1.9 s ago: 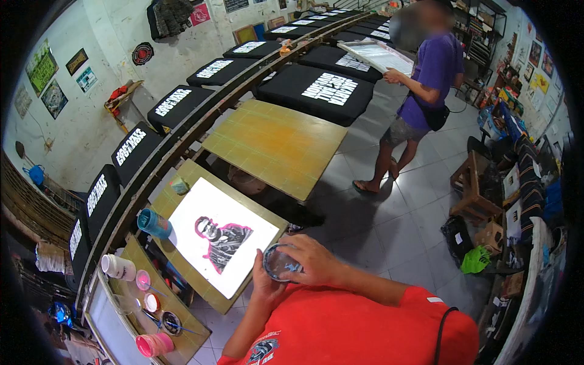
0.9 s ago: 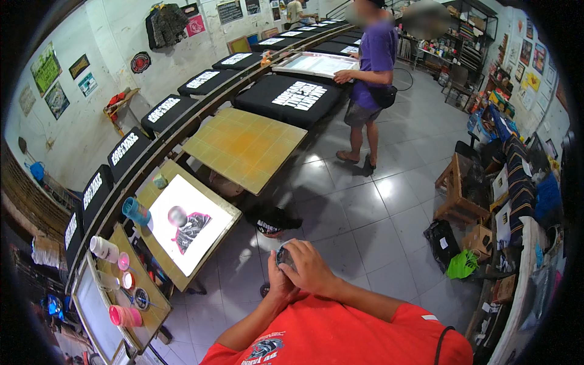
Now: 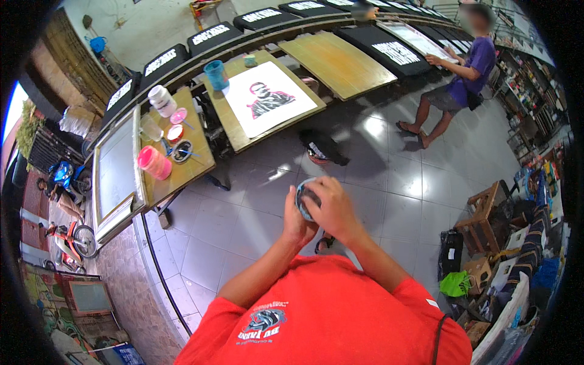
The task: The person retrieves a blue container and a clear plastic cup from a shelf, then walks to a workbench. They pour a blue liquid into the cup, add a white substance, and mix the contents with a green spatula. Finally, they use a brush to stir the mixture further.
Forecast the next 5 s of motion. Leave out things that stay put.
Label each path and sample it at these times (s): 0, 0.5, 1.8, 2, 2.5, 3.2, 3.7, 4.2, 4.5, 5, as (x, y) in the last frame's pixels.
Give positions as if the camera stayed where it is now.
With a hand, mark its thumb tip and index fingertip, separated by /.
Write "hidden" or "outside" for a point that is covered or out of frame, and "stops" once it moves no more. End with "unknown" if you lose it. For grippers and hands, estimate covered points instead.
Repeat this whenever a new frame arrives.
clear plastic cup with blue residue: (308, 200) (269, 245) (293, 223) (294, 225) (292, 235) (275, 245) (277, 247) (276, 249) (276, 253) (275, 263)
left hand: (291, 187)/(315, 183) (254, 230)/(275, 224) (274, 212)/(300, 206) (275, 214)/(301, 208) (273, 222)/(299, 217) (256, 233)/(282, 227) (258, 236)/(285, 228) (257, 238)/(284, 231) (257, 242)/(284, 236) (256, 251)/(282, 244)
right hand: (307, 199)/(309, 188) (266, 241)/(267, 233) (291, 228)/(290, 220) (292, 231)/(291, 222) (290, 243)/(290, 233) (276, 256)/(271, 248) (274, 258)/(269, 250) (272, 258)/(270, 251) (272, 262)/(271, 256) (273, 271)/(267, 262)

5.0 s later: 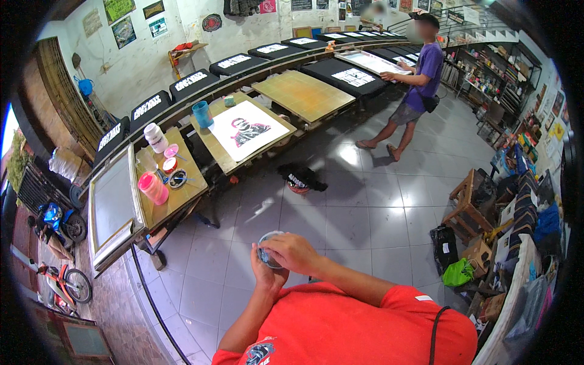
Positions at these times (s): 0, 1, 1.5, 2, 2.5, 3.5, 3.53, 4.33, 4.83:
clear plastic cup with blue residue: (271, 250) (296, 215) (272, 223) (253, 236) (237, 255) (135, 321) (132, 323) (98, 361) outside
left hand: (253, 245)/(275, 235) (272, 206)/(297, 198) (250, 219)/(269, 208) (234, 237)/(248, 224) (219, 255)/(231, 241) (129, 326)/(127, 313) (126, 327)/(124, 315) outside/(92, 358) unknown
right hand: (270, 254)/(264, 246) (304, 207)/(301, 200) (278, 215)/(272, 208) (263, 239)/(257, 236) (248, 256)/(243, 255) (133, 319)/(132, 318) (129, 320)/(128, 318) (95, 355)/(94, 357) unknown

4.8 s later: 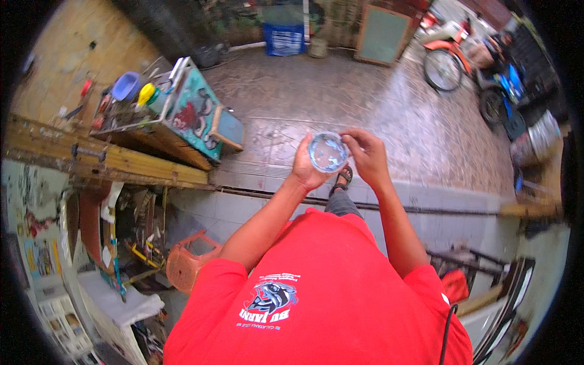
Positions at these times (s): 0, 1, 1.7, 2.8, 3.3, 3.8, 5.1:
clear plastic cup with blue residue: (328, 152) (226, 119) (196, 116) (242, 129) (241, 126) (245, 126) (237, 130)
left hand: (307, 133)/(336, 135) (210, 127)/(223, 108) (186, 128)/(188, 116) (248, 143)/(235, 140) (246, 139)/(235, 138) (251, 139)/(239, 136) (244, 144)/(231, 139)
right hand: (344, 139)/(342, 135) outside (210, 23)/(211, 22) (164, 121)/(163, 125) (164, 120)/(164, 123) (162, 120)/(162, 124) (141, 114)/(140, 119)

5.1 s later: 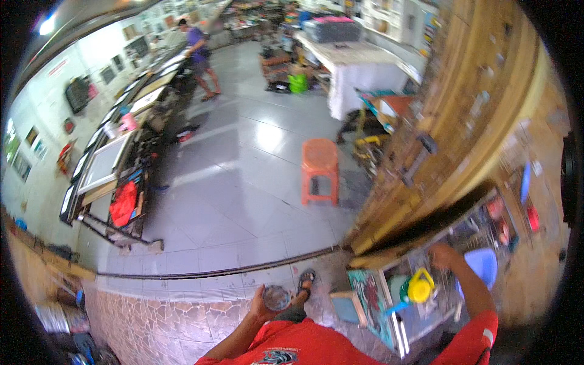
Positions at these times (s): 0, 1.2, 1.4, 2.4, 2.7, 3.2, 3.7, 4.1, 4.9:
clear plastic cup with blue residue: (276, 297) (432, 323) (431, 328) (421, 346) (415, 350) outside (405, 352) (401, 352) (408, 349)
green spatula: hidden (443, 350) (441, 360) outside outside outside outside outside outside
left hand: (259, 285)/(280, 288) (428, 313)/(445, 307) (429, 316)/(445, 311) (427, 328)/(439, 332) (427, 330)/(436, 340) (429, 347)/outside (425, 333)/(423, 348) (422, 335)/(418, 349) (426, 331)/(426, 345)
right hand: (431, 262)/(430, 257) outside/(450, 363) (446, 363)/(446, 360) (437, 364)/(447, 356) outside/(451, 355) outside/(443, 358) outside outside/(441, 364) (434, 363)/(442, 352)

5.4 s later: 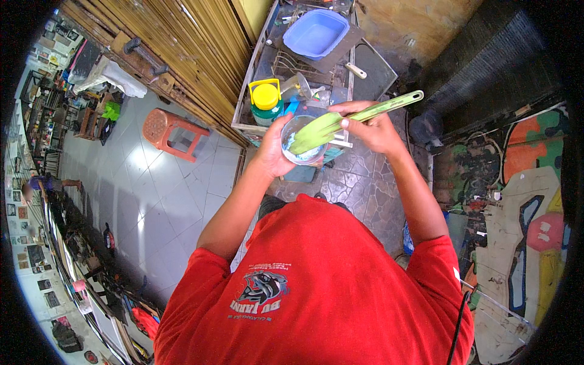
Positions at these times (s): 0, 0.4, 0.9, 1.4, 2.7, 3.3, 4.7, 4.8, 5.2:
clear plastic cup with blue residue: (304, 141) (300, 138) (302, 145) (302, 139) (280, 125) (282, 135) (389, 122) (388, 122) (392, 131)
green spatula: (354, 119) (372, 101) (351, 109) (358, 124) (349, 143) (349, 143) (441, 175) (437, 176) (449, 175)
left hand: (288, 111)/(320, 120) (283, 111)/(311, 114) (291, 114)/(319, 122) (286, 110)/(315, 118) (264, 138)/(260, 101) (260, 150)/(265, 109) (376, 99)/(397, 109) (382, 99)/(400, 111) (393, 104)/(408, 127)
right hand: (340, 122)/(330, 108) (349, 113)/(335, 99) (336, 124)/(321, 114) (342, 128)/(333, 115) (344, 134)/(353, 128) (341, 134)/(349, 126) (437, 161)/(445, 156) (435, 165)/(442, 161) (437, 161)/(445, 150)

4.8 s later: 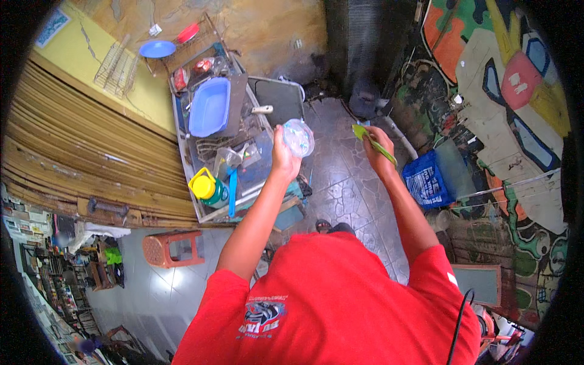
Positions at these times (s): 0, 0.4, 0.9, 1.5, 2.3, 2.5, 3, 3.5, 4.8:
clear plastic cup with blue residue: (297, 139) (303, 145) (295, 147) (289, 133) (296, 145) (297, 147) (304, 154) (303, 146) (307, 115)
green spatula: (374, 143) (369, 140) (344, 154) (359, 130) (345, 138) (348, 134) (349, 136) (351, 140) (359, 130)
left hand: (278, 126)/(301, 121) (287, 123)/(314, 130) (278, 125)/(304, 131) (269, 117)/(293, 114) (275, 129)/(301, 122) (275, 129)/(303, 124) (283, 132)/(311, 131) (281, 132)/(309, 125) (296, 108)/(306, 94)
right hand: (365, 136)/(368, 128) (350, 138)/(348, 124) (325, 161)/(315, 150) (342, 125)/(342, 115) (331, 131)/(328, 119) (330, 131)/(327, 118) (331, 137)/(325, 124) (339, 131)/(338, 121) (354, 124)/(350, 117)

